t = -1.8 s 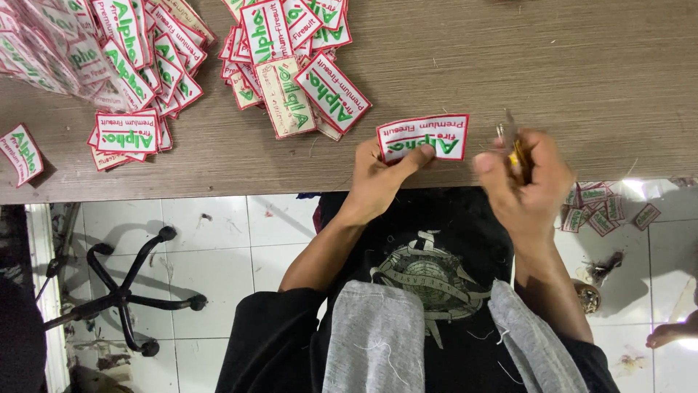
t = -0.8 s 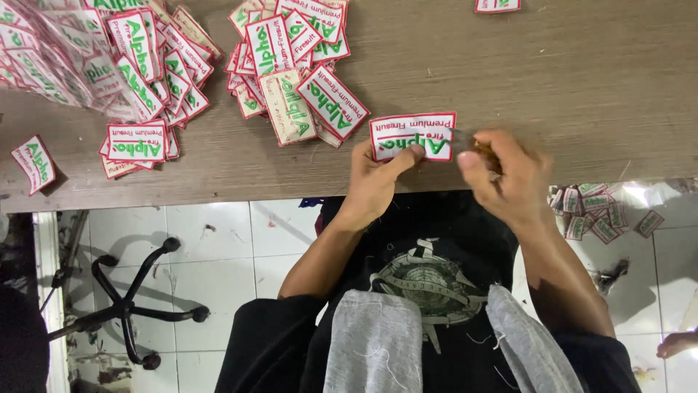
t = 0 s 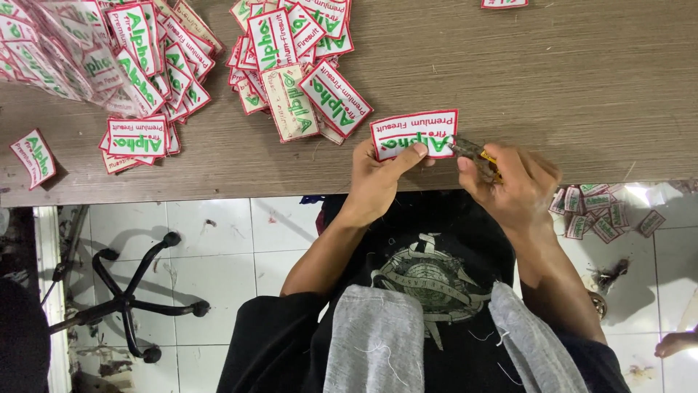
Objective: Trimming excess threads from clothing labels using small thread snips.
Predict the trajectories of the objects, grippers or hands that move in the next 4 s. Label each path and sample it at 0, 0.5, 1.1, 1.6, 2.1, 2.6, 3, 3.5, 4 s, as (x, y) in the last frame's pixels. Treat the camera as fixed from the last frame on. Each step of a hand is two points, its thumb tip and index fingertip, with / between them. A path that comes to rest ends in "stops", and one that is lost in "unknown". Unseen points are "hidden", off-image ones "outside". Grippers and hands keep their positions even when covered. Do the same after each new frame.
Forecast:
yellow-handled thread snips: (477, 155) (482, 157) (482, 157) (534, 126) (511, 139) (531, 127) (548, 126) (506, 120) (512, 156)
white Alpha label with red border: (414, 134) (415, 136) (428, 142) (433, 140) (436, 140) (443, 150) (431, 162) (437, 128) (429, 136)
left hand: (435, 143)/(429, 139) (432, 146)/(428, 141) (379, 109)/(382, 109) (415, 138)/(413, 141) (417, 137)/(414, 145) (422, 149)/(419, 150) (399, 154)/(398, 158) (403, 130)/(405, 128) (379, 149)/(393, 160)
right hand: (462, 158)/(487, 153) (467, 159)/(487, 159) (463, 144)/(467, 156) (508, 121)/(488, 137) (463, 156)/(497, 130) (487, 120)/(487, 121) (506, 125)/(502, 133) (479, 134)/(470, 109) (467, 141)/(469, 143)

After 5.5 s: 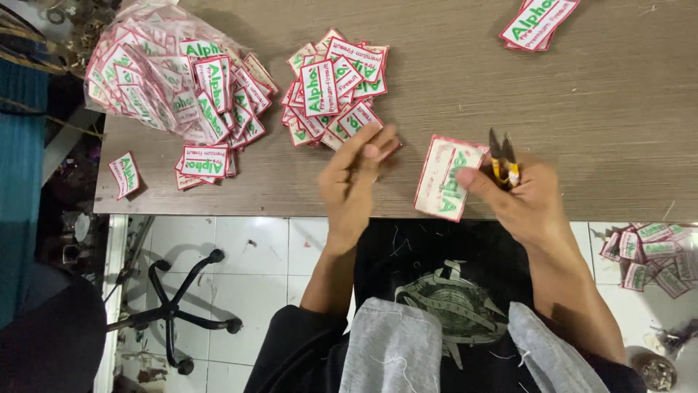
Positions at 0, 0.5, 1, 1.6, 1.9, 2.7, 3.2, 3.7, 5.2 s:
yellow-handled thread snips: (504, 162) (510, 167) (490, 172) (487, 174) (531, 172) (477, 178) (611, 142) (598, 155) (501, 204)
Alpha label with beige back: (448, 178) (453, 180) (435, 182) (436, 192) (443, 200) (438, 208) (521, 149) (517, 152) (467, 205)
left hand: (385, 155)/(386, 132) (387, 138)/(368, 98) (445, 172)/(436, 196) (448, 177)/(442, 193) (453, 186)/(441, 203) (456, 198)/(458, 195) (423, 187)/(431, 187) (453, 185)/(461, 178) (450, 191)/(451, 202)
right hand: (466, 175)/(476, 175) (471, 174)/(476, 176) (483, 178)/(504, 165) (487, 176)/(496, 178) (497, 150)/(500, 163) (468, 178)/(488, 168) (573, 136)/(563, 143) (570, 141)/(565, 154) (483, 207)/(509, 200)

